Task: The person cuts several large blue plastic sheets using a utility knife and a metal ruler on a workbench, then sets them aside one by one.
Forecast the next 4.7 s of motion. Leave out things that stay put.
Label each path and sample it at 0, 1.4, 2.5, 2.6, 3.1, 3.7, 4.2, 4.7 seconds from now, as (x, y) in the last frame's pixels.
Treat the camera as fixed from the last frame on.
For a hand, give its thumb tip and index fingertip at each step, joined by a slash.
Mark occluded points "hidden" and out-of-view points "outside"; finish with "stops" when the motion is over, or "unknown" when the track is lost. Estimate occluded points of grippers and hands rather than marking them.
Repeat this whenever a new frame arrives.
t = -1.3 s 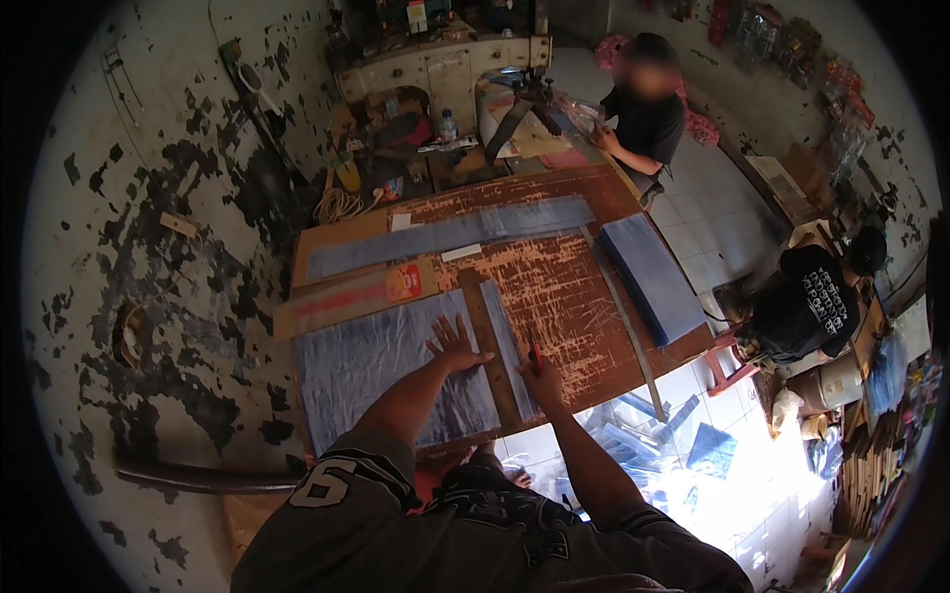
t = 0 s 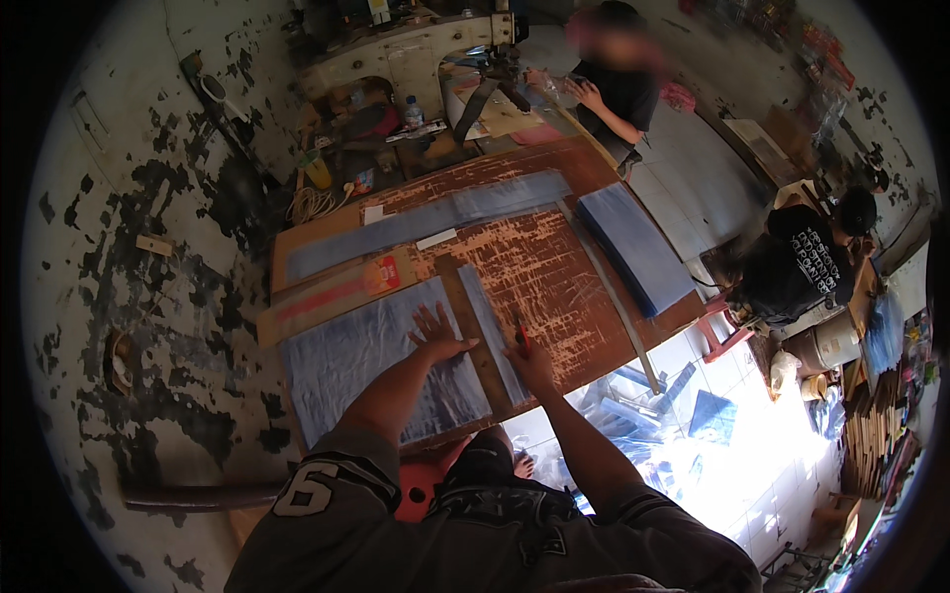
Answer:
red utility knife: (521, 332) (483, 322) (519, 404) (527, 416) (488, 304) (478, 299) (470, 295) (472, 271)
right hand: (506, 351)/(517, 346) (490, 358)/(486, 315) (534, 425)/(520, 396) (538, 433)/(524, 404) (494, 316)/(490, 294) (468, 293)/(463, 269) (475, 310)/(474, 294) (474, 284)/(476, 268)

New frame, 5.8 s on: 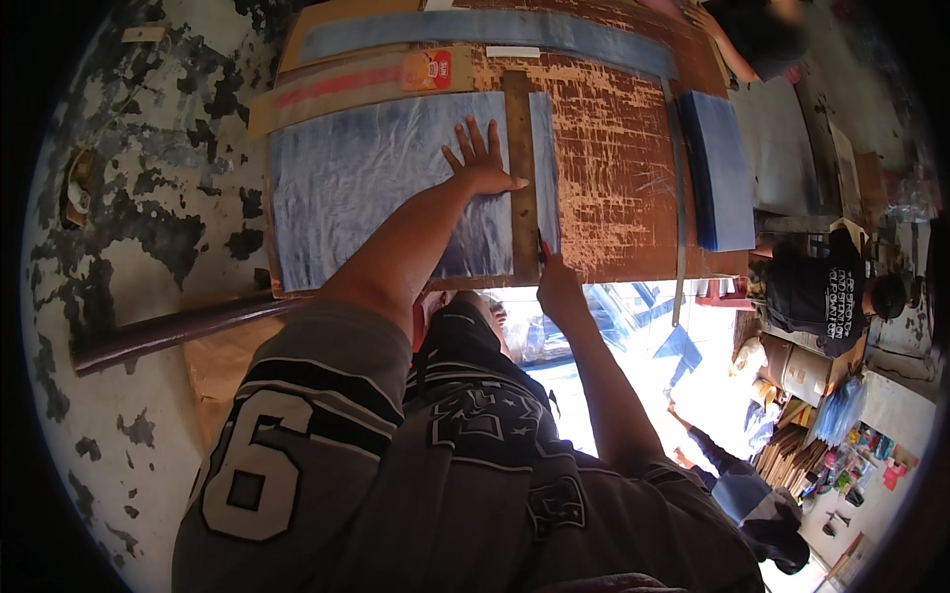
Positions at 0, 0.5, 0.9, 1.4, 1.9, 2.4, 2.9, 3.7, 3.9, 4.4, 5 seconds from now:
red utility knife: (545, 248) (549, 270) (540, 161) (536, 170) (543, 231) (546, 285) (538, 178) (539, 232) (543, 297) (583, 226) (588, 213)
right hand: (545, 274)/(554, 264) (555, 279)/(563, 292) (537, 184)/(550, 180) (524, 209)/(547, 184) (537, 250)/(547, 244) (549, 304)/(554, 293) (532, 200)/(546, 199) (534, 253)/(546, 244) (544, 316)/(547, 309) (579, 236)/(587, 227) (543, 241)/(558, 223)

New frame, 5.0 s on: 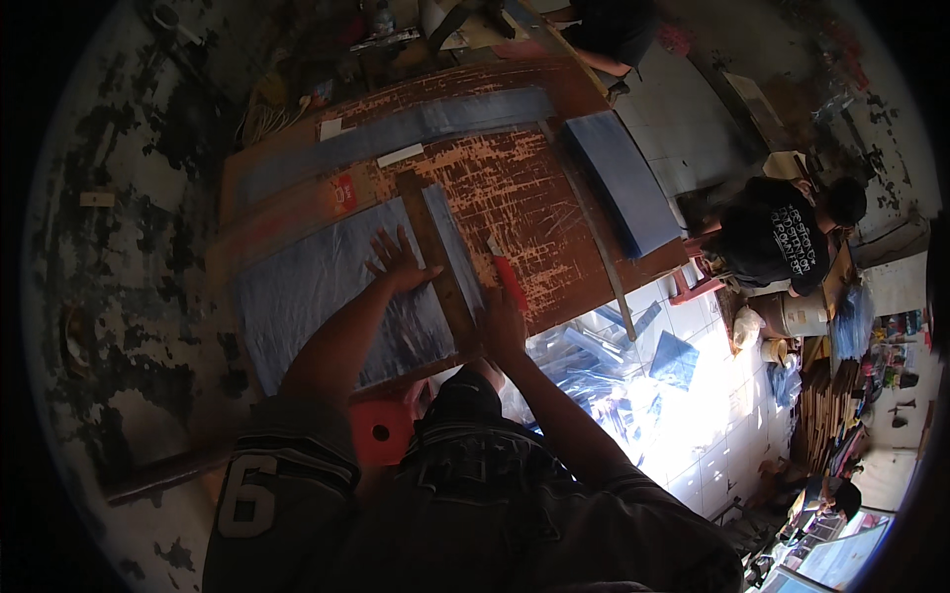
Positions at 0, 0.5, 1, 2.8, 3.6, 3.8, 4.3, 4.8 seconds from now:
narrow bundle of blue plastic strips: (456, 254) (461, 260) (563, 224) (692, 236) (432, 272) (436, 264) (467, 261) (506, 253)
left hand: (442, 271)/(398, 229) (432, 278)/(387, 237) (421, 275)/(379, 237) (462, 309)/(438, 304) (428, 253)/(444, 233) (439, 248)/(451, 226) (461, 232)/(473, 209) (481, 237)/(486, 217)
right hand: (481, 313)/(489, 293) (473, 315)/(476, 301) (561, 292)/(567, 264) (664, 303)/(678, 295) (497, 348)/(508, 319) (504, 343)/(509, 315) (537, 323)/(514, 324) (547, 346)/(552, 308)

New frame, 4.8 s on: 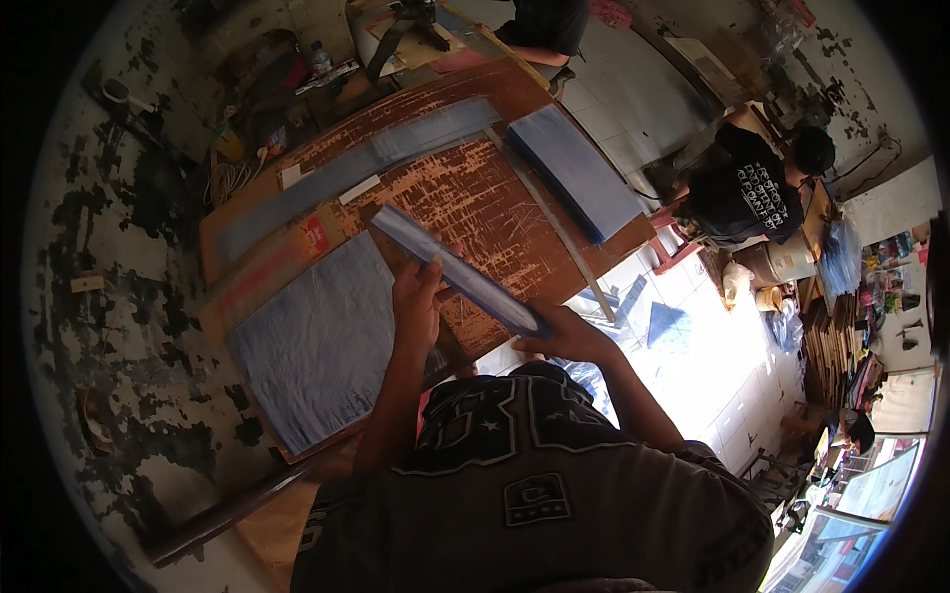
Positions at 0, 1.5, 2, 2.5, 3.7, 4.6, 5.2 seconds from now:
narrow bundle of blue plastic strips: (457, 273) (637, 144) (745, 184) (678, 166) (456, 339) (627, 285) (649, 360)
left hand: (436, 260)/(440, 239) (583, 234)/(578, 232) (552, 260)/(549, 260) (563, 259)/(562, 260) (358, 307)/(369, 305) (334, 362)/(322, 351) (393, 373)/(394, 357)
right hand: (520, 346)/(520, 309) (700, 200)/(696, 193) (740, 192)/(733, 204) (706, 203)/(699, 213) (536, 370)/(522, 338) (647, 378)/(663, 363) (636, 405)/(654, 407)

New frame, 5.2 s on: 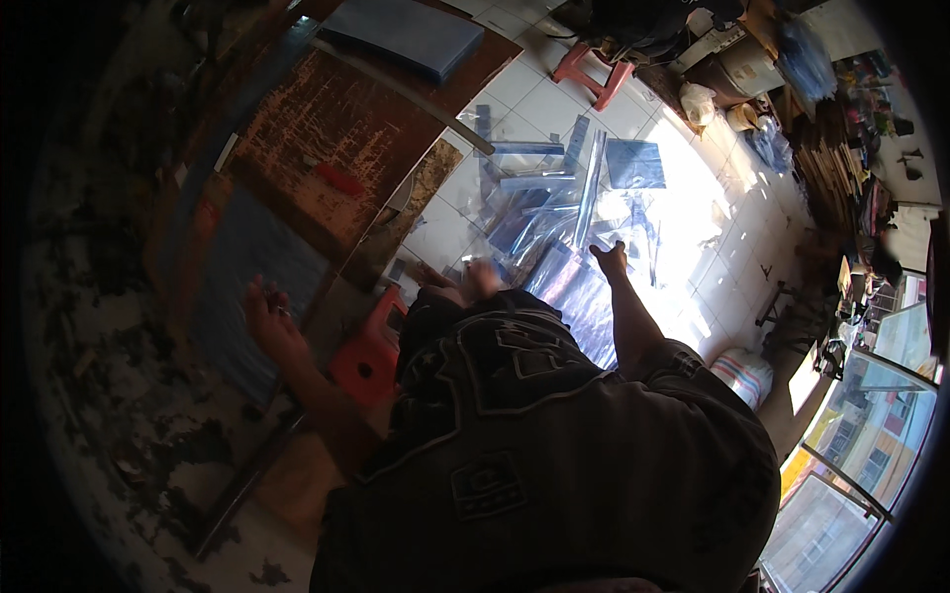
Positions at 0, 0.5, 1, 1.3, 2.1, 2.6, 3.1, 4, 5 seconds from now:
red utility knife: (337, 176) (337, 176) (337, 176) (334, 176) (362, 138) (358, 116) stops
wide brown straightedge: (291, 216) (291, 216) (291, 216) (291, 216) (291, 216) (291, 216) (278, 206) (316, 148) (314, 148)
left hand: (250, 292)/(258, 279) (275, 316)/(262, 308) (255, 338)/(250, 335) (283, 312)/(256, 311) (289, 224)/(263, 216) (291, 220)/(265, 208) (308, 226)/(270, 202) (300, 222)/(274, 204) (297, 225)/(271, 208)
right hand: (592, 243)/(616, 241) (546, 273)/(550, 270) (441, 176)/(448, 165) (354, 196)/(352, 162) (380, 153)/(387, 137) (367, 160)/(373, 143) (330, 255)/(334, 222) (371, 164)/(384, 170) (422, 159)/(432, 154)

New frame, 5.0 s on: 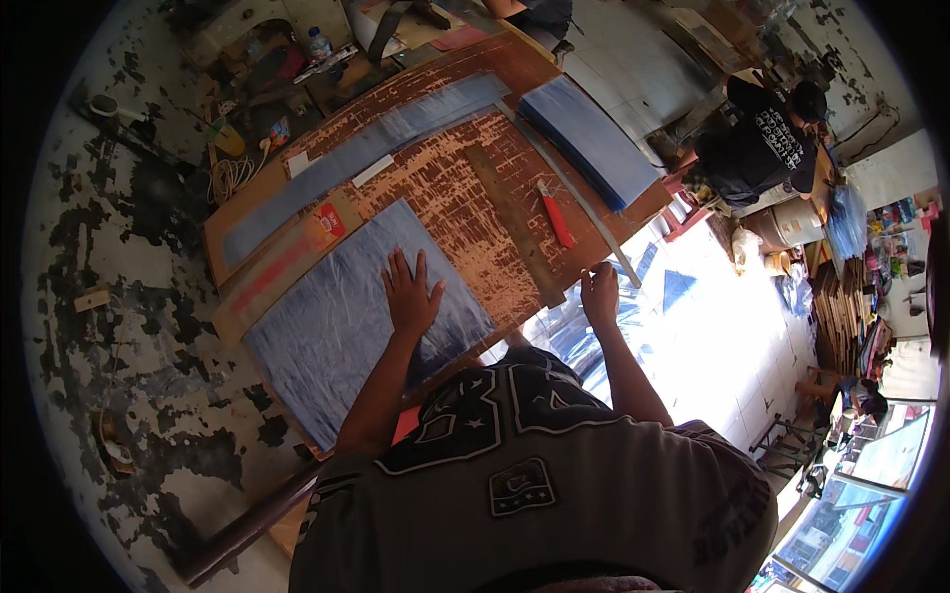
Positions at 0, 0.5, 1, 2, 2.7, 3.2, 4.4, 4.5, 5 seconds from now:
long thin metal ruler: (573, 191) (570, 186) (597, 188) (369, 310) (295, 411) (313, 372) (475, 259) (469, 241) (413, 210)
left hand: (442, 281)/(420, 251) (433, 277)/(421, 253) (435, 274)/(425, 251) (392, 310)/(416, 298) (500, 394)/(463, 389) (506, 366)/(469, 363) (370, 294)/(360, 282) (360, 296)/(342, 280) (334, 293)/(317, 278)
right hand: (586, 271)/(595, 270) (612, 254)/(629, 244) (670, 257)/(672, 270) (489, 312)/(507, 303) (428, 396)/(421, 380) (436, 382)/(423, 363) (484, 262)/(486, 261) (480, 237)/(485, 234) (432, 201)/(428, 188)

